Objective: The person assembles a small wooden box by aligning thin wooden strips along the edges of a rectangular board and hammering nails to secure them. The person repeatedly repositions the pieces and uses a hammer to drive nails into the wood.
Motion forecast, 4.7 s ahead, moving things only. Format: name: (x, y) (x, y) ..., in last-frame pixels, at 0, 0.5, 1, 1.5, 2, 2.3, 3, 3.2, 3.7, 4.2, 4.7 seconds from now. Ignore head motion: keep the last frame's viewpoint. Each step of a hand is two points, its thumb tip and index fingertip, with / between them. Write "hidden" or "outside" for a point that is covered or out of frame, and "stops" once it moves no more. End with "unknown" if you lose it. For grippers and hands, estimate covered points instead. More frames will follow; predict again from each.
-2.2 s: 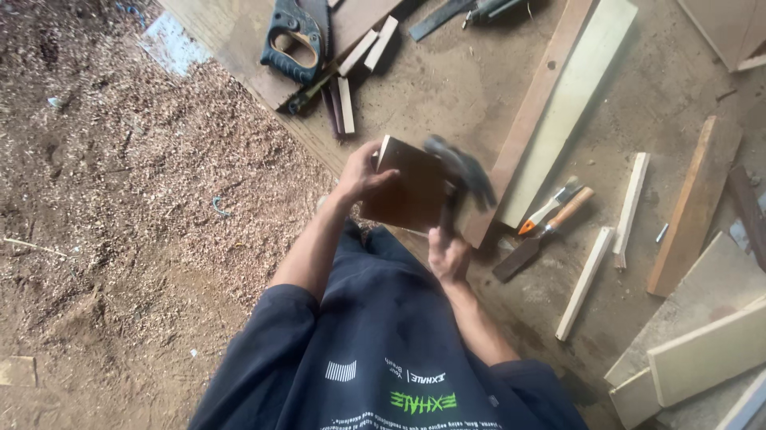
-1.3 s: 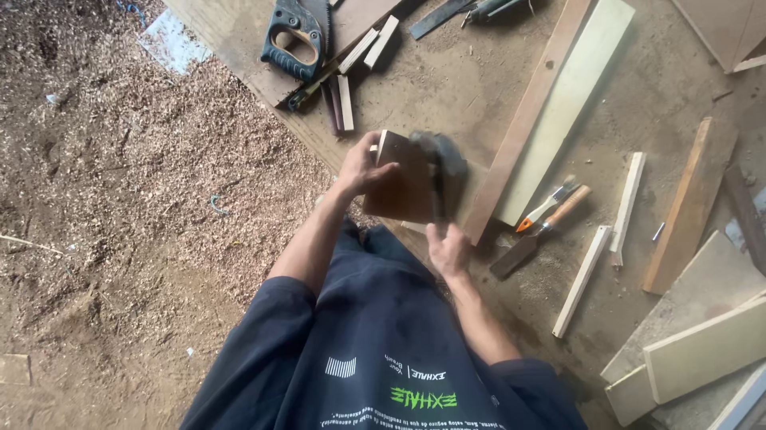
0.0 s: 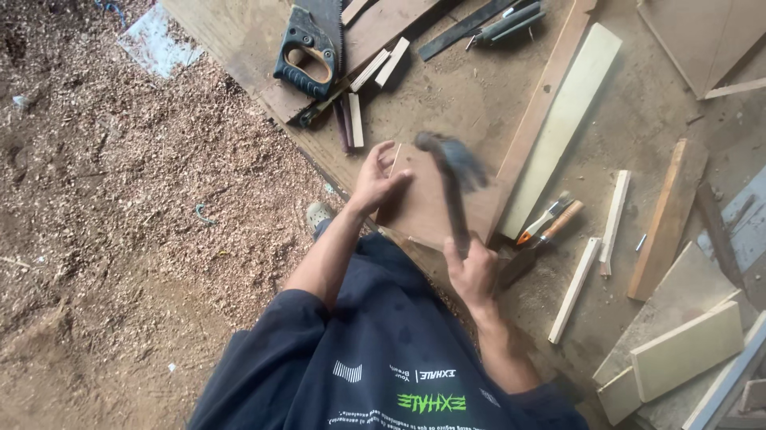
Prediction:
claw hammer with dark handle: (452, 195) (439, 198) (448, 188) (454, 181) (437, 186) (435, 192) (467, 167) (466, 173) (458, 177) (421, 169) (420, 168)
rectangular brown board with attached wooden strip: (438, 198) (439, 199) (436, 193) (432, 189) (433, 193) (436, 193) (433, 183) (429, 191) (427, 175) (420, 169) (418, 175)
left hand: (410, 171)/(395, 139) (410, 171)/(393, 136) (408, 169)/(390, 133) (408, 168)/(388, 131) (409, 168)/(388, 128) (408, 162)/(387, 124) (405, 151)/(397, 141) (404, 147)/(394, 140) (396, 157)/(388, 136) (379, 151)/(370, 118) (377, 153)/(370, 120)
right hand: (446, 236)/(451, 237) (446, 233)/(453, 245) (447, 231)/(454, 241) (448, 228)/(452, 238) (442, 224)/(449, 234) (443, 222)/(451, 240) (456, 214)/(464, 220) (455, 214)/(462, 223) (449, 219)/(453, 222) (425, 208)/(433, 212) (425, 207)/(431, 217)

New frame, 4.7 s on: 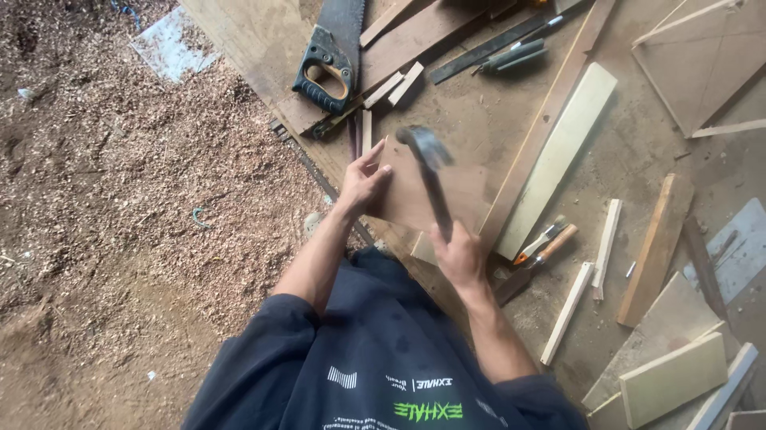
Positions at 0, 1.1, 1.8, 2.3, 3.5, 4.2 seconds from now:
claw hammer with dark handle: (432, 183) (437, 177) (571, 207) (521, 209) (530, 220) (539, 238)
rectangular brown board with attached wooden strip: (429, 189) (425, 183) (404, 124) (420, 144) (473, 158) (480, 141)
left hand: (390, 165)/(384, 134) (392, 163)/(388, 134) (367, 146)/(375, 149) (393, 171)/(400, 174) (412, 141)/(416, 132) (403, 142)/(414, 136)
right hand: (435, 221)/(440, 231) (441, 221)/(449, 230) (534, 246)/(530, 253) (496, 241)/(494, 250) (489, 234)/(483, 244) (499, 253)/(493, 260)

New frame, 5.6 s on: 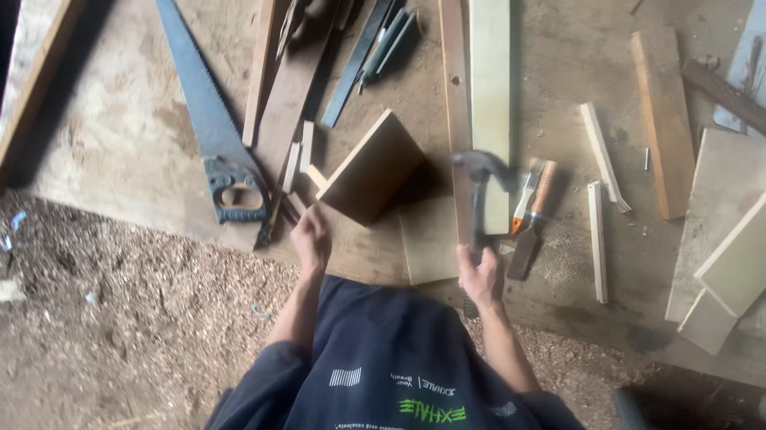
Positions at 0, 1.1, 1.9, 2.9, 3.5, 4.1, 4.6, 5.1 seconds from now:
claw hammer with dark handle: (478, 209) (437, 207) (447, 196) (474, 163) (512, 162) (491, 170) (494, 166) (505, 167)
rectangular brown board with attached wooden strip: (371, 168) (371, 168) (371, 168) (398, 176) (414, 209) (396, 239) (413, 220) (430, 231)
small metal nail: hidden hidden (378, 156) (415, 189) (435, 183) (439, 207) (445, 201) (446, 205)
left hand: (316, 206)/(324, 213) (345, 87)/(340, 68) (391, 155)/(404, 144) (399, 156)/(387, 131) (403, 165)/(403, 165) (411, 199)/(413, 194) (421, 192)/(432, 172) (405, 185)/(411, 169)
right hand: (460, 249)/(464, 253) (416, 243)/(420, 248) (422, 228)/(427, 233) (429, 192)/(441, 195) (453, 187)/(467, 194) (450, 208)/(458, 214) (453, 199)/(467, 205) (456, 205)/(468, 210)

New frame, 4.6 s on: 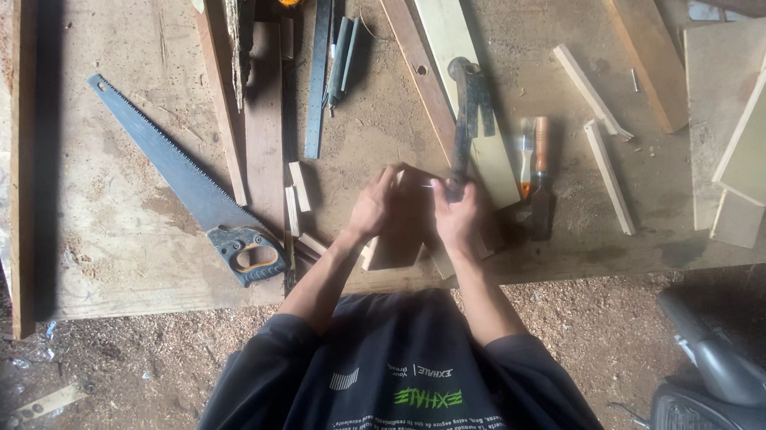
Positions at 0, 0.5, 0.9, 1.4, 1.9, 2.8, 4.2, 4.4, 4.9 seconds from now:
claw hammer with dark handle: (464, 134) (473, 134) (430, 127) (379, 119) (385, 122) (479, 166) (473, 196) (497, 201) (498, 260)
rectangular brown board with attached wooden strip: (401, 217) (423, 221) (414, 227) (404, 229) (399, 235) (383, 207) (397, 192) stops
small metal nail: (427, 186) (428, 194) (407, 184) (382, 173) (387, 181) hidden hidden hidden hidden
left hand: (399, 188)/(403, 163) (381, 185)/(382, 167) (388, 185)/(378, 170) (393, 186)/(382, 175) (391, 191)/(388, 171) (423, 200)/(419, 172) (450, 242)/(447, 237) (441, 240)/(438, 234) (447, 244)/(439, 233)
right hand: (434, 182)/(451, 182) (437, 190)/(452, 190) (422, 183)/(438, 179) (393, 170)/(409, 164) (397, 172)/(412, 167) (466, 214)/(480, 214) (482, 239)/(492, 232) (510, 244)/(518, 238) (527, 265)/(534, 249)

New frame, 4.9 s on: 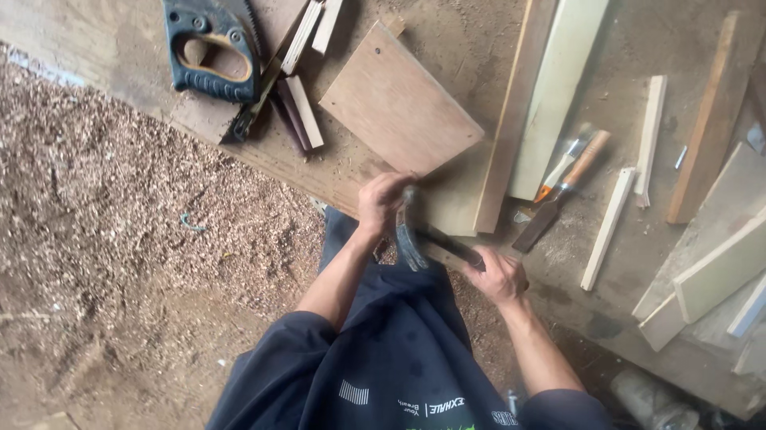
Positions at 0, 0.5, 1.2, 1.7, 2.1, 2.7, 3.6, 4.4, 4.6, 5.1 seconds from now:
claw hammer with dark handle: (438, 238) (446, 224) (454, 224) (450, 220) (444, 215) (444, 217) (443, 215) (441, 218) (447, 209) (488, 71)
left hand: (407, 192)/(411, 175) (395, 180)/(398, 169) (401, 173)/(400, 164) (401, 170)/(401, 164) (401, 174)/(399, 164) (398, 167)/(401, 162) (394, 166)/(400, 160) (396, 168)/(398, 159) (401, 166)/(397, 161) (403, 165)/(397, 162)
right hand: (462, 258)/(477, 247) (479, 242)/(483, 237) (485, 240)/(492, 230) (471, 238)/(495, 228) (482, 233)/(491, 230) (477, 233)/(488, 231) (473, 237)/(485, 232) (473, 242)/(479, 231) (479, 241)/(485, 231) (463, 130)/(485, 132)

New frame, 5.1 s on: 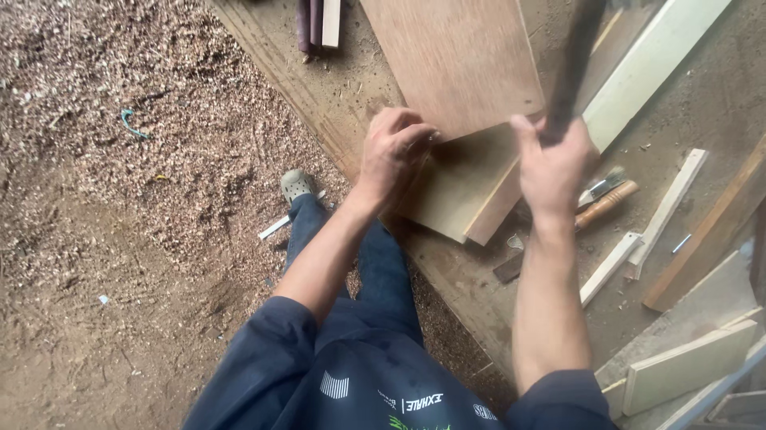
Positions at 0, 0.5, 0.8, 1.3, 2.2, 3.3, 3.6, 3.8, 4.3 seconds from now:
claw hammer with dark handle: (572, 66) (585, 62) (583, 121) (561, 139) (506, 95) (548, 111) (551, 98) (552, 87) (535, 26)
rectangular brown board with attached wooden strip: (452, 57) (452, 52) (480, 74) (502, 77) (502, 86) (536, 63) (538, 53) (531, 49) (535, 37)
small metal nail: hidden (415, 138) (418, 136) (446, 105) (453, 121) (462, 125) (460, 115) (458, 108) (461, 90)
left hand: (435, 138)/(430, 133) (424, 134)/(421, 127) (432, 131)/(432, 128) (447, 119)/(442, 110) (443, 125)/(454, 114) (452, 122)/(470, 96) (451, 116)/(465, 87) (447, 110)/(455, 78) (450, 99)/(449, 77)
right hand: (516, 122)/(537, 134) (503, 115)/(514, 123) (505, 143)/(516, 151) (503, 157)/(505, 162) (455, 125)/(460, 120) (480, 131)/(480, 143) (480, 118)/(479, 129) (483, 110)/(485, 118) (478, 84)/(485, 90)

